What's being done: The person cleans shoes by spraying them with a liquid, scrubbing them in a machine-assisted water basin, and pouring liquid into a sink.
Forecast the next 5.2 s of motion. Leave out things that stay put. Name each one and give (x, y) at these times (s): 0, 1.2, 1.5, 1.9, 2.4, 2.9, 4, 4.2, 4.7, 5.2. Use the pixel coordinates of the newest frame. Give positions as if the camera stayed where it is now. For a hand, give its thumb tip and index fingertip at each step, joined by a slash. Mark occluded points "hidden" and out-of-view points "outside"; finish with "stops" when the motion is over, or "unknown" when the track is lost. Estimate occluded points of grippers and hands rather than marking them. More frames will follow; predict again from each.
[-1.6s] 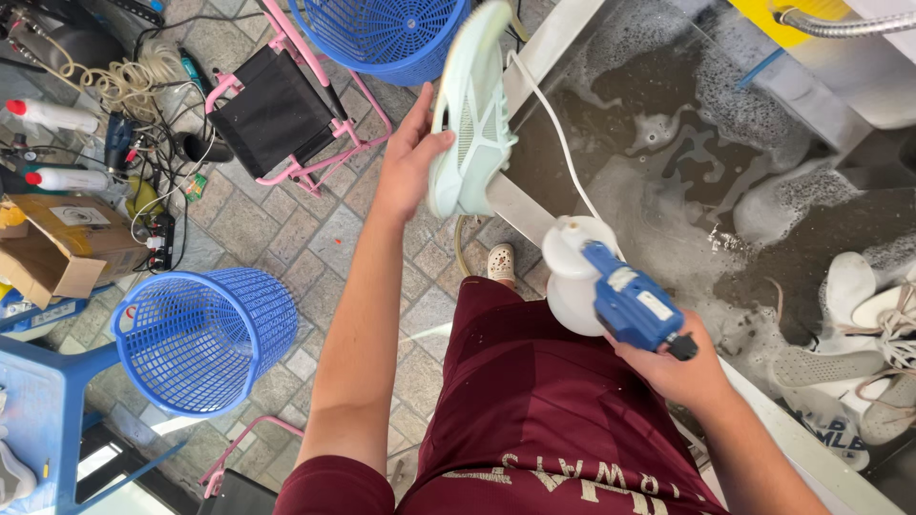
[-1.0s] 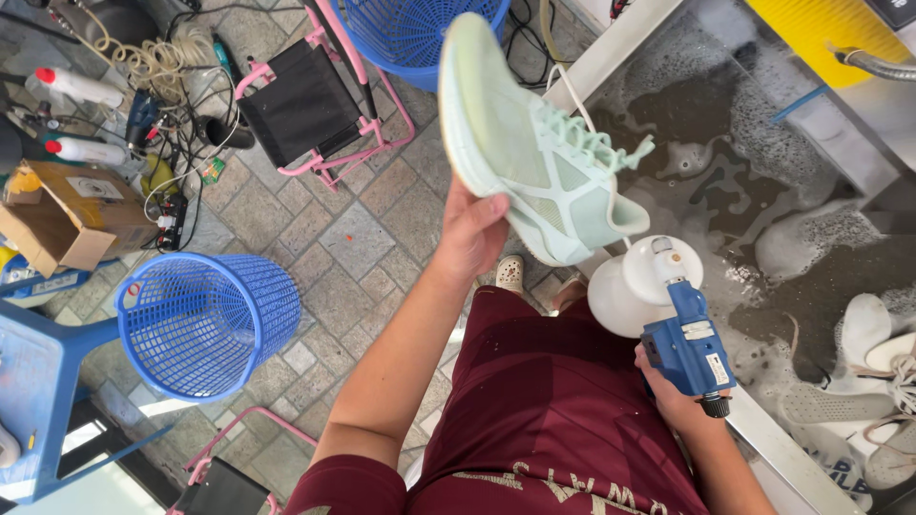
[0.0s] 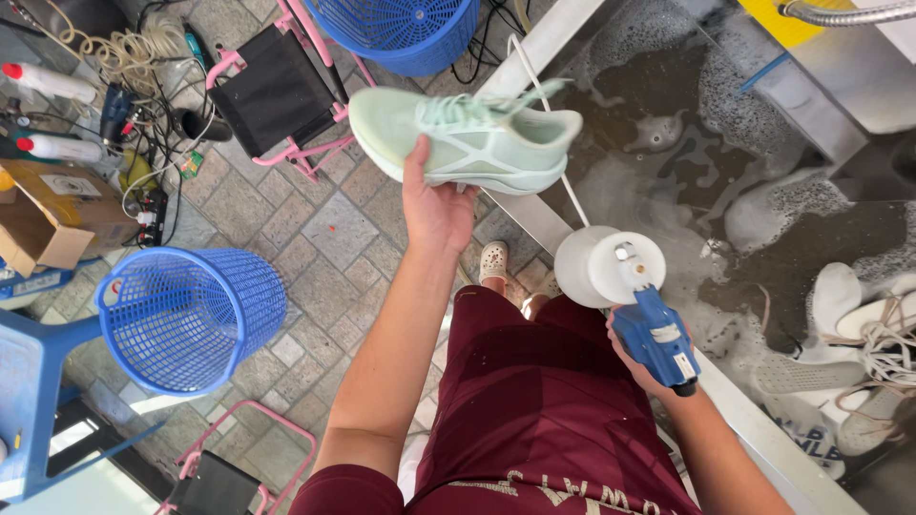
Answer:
mint green sneaker: (465, 137) (502, 162) (497, 162) (497, 160) (499, 161) (500, 151) (498, 116) (482, 124) (487, 123) (486, 108)
blue spray gun with white bottle: (635, 309) (643, 273) (633, 265) (635, 266) (646, 263) (653, 259) (660, 271) (637, 290) (627, 301) (630, 299)
left hand: (420, 144)/(438, 131) (513, 160)/(516, 128) (505, 160)/(500, 125) (507, 162)/(496, 130) (509, 166)/(501, 136) (506, 172)/(507, 151) (490, 219)/(479, 207) (471, 219)/(445, 202) (494, 230)/(475, 172) (501, 215)/(478, 144)
right hand: (613, 337)/(615, 311) (638, 332)/(634, 311) (629, 327)/(629, 314) (632, 326)/(629, 310) (634, 319)/(639, 309) (641, 316)/(645, 305) (647, 323)/(652, 302) (642, 348)/(642, 322) (642, 362)/(641, 333) (644, 362)/(641, 330)

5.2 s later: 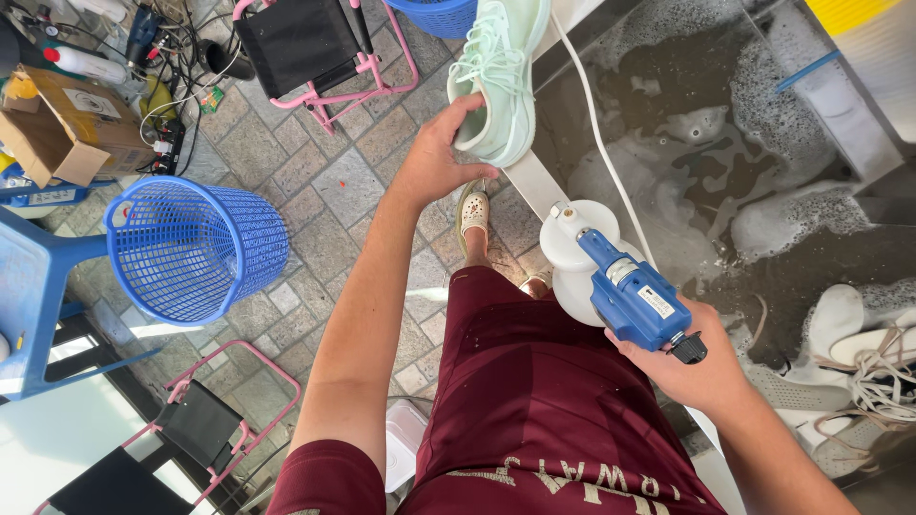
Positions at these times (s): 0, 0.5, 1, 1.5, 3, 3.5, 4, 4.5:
mint green sneaker: (498, 60) (496, 47) (498, 45) (505, 47) (506, 52) (506, 48) (507, 41) (516, 35)
blue spray gun with white bottle: (614, 279) (622, 269) (620, 269) (620, 273) (614, 274) (618, 267) (624, 265) (637, 258)
left hand: (498, 178)/(485, 98) (505, 164)/(493, 81) (507, 160)/(491, 77) (506, 155)/(500, 76) (466, 151)/(499, 79) (473, 152)/(501, 77) (495, 130)/(493, 66) (505, 82)/(510, 75)
right hand: (617, 343)/(620, 312) (617, 333)/(621, 304) (617, 331)/(621, 302) (617, 335)/(626, 307) (611, 334)/(617, 305) (617, 325)/(621, 302) (618, 321)/(624, 293) (622, 321)/(628, 295)

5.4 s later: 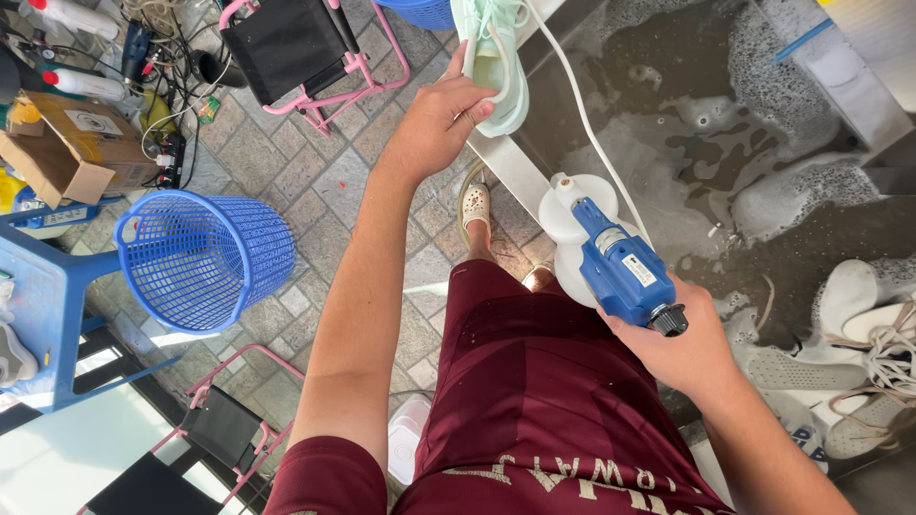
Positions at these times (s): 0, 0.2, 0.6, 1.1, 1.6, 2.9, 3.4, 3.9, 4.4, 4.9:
mint green sneaker: (492, 37) (490, 35) (490, 34) (492, 35) (495, 44) (499, 45) (511, 51) (514, 52) (510, 47) (504, 50)
left hand: (493, 107)/(496, 95) (487, 95)/(490, 86) (491, 87)/(495, 75) (492, 88)/(496, 76) (480, 127)/(487, 102) (480, 133)/(486, 111) (477, 147)/(479, 123) (481, 149)/(485, 126) (458, 140)/(466, 121) (470, 136)/(431, 77)

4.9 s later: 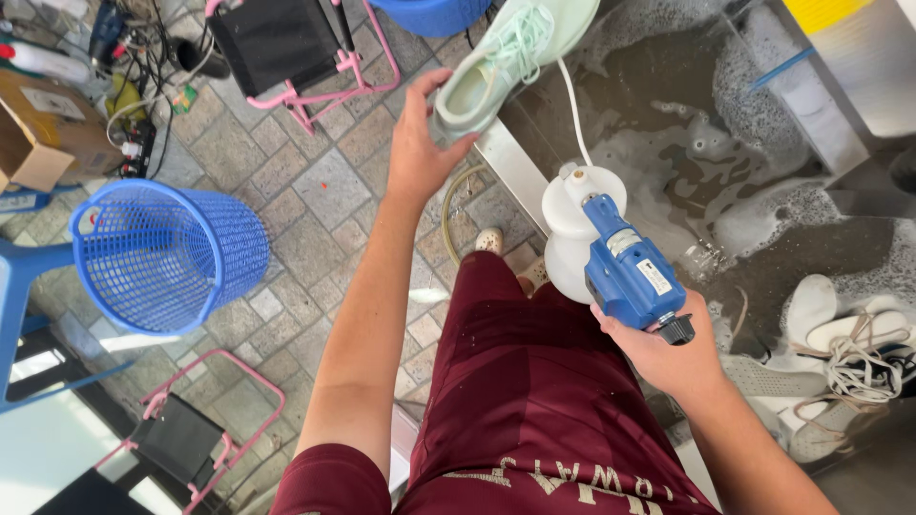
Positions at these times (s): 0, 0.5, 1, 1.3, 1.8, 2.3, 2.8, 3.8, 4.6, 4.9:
mint green sneaker: (515, 54) (516, 45) (517, 47) (519, 46) (519, 46) (518, 46) (519, 47) (520, 47) (515, 36) (529, 29)
blue spray gun with white bottle: (614, 252) (589, 241) (581, 234) (587, 227) (568, 234) (564, 235) (562, 236) (556, 238) (582, 242) (584, 256)
left hand: (476, 137)/(443, 76) (476, 141)/(446, 66) (478, 143)/(448, 65) (479, 143)/(448, 64) (479, 145)/(447, 61) (480, 145)/(447, 63) (480, 146)/(447, 63) (481, 147)/(445, 63) (487, 117)/(479, 85) (507, 99)/(491, 78)
right hand: (605, 320)/(603, 298) (574, 310)/(576, 297) (564, 301)/(568, 289) (567, 293)/(576, 287) (553, 297)/(559, 289) (550, 298)/(554, 285) (548, 298)/(554, 284) (548, 302)/(553, 278) (563, 297)/(571, 279) (560, 302)/(576, 281)

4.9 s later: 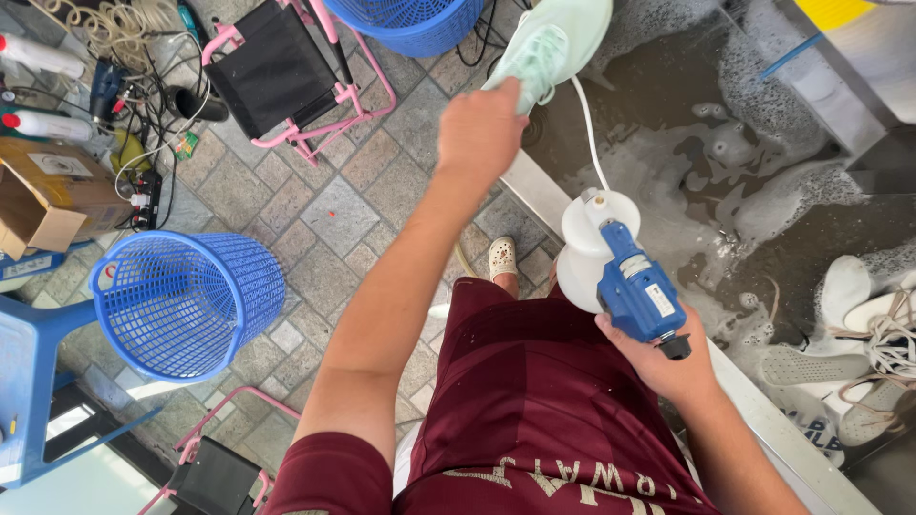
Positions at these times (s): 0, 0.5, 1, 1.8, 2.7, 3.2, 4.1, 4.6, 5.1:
mint green sneaker: (544, 54) (515, 105) (519, 107) (520, 100) (529, 102) stops
blue spray gun with white bottle: (623, 275) (625, 283) (626, 277) (604, 268) (606, 278) (615, 270) (609, 271) (608, 269) (601, 269)
left hand: (526, 123)/(509, 105) (476, 143)/(457, 69) (512, 98)/(490, 98) (501, 85)/(488, 91) (508, 89)/(496, 96) stops

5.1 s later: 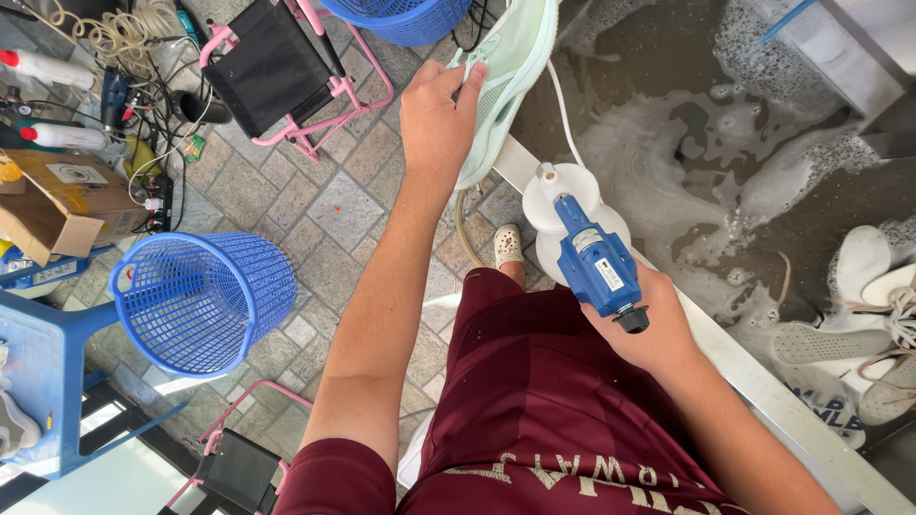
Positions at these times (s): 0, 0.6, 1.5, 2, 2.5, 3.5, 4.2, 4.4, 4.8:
mint green sneaker: (507, 80) (506, 82) (506, 81) (506, 80) (500, 80) (481, 76) (501, 81) (488, 100) (501, 138)
blue spray gun with white bottle: (585, 248) (584, 248) (587, 243) (585, 242) (578, 248) (644, 281) (649, 297) (648, 299) (664, 288)
left hand: (480, 67)/(472, 75) (479, 68)/(473, 73) (479, 69)/(473, 74) (479, 67)/(473, 71) (478, 67)/(470, 61) (458, 93)/(442, 43) (480, 157)/(518, 121) (478, 171)/(505, 140) (501, 199)/(525, 171)
right hand: (584, 303)/(594, 277) (583, 305)/(591, 277) (579, 300)/(584, 277) (577, 299)/(585, 278) (580, 302)/(587, 269) (618, 314)/(621, 298) (628, 312)/(631, 290) (625, 315)/(632, 291) (641, 314)/(647, 295)

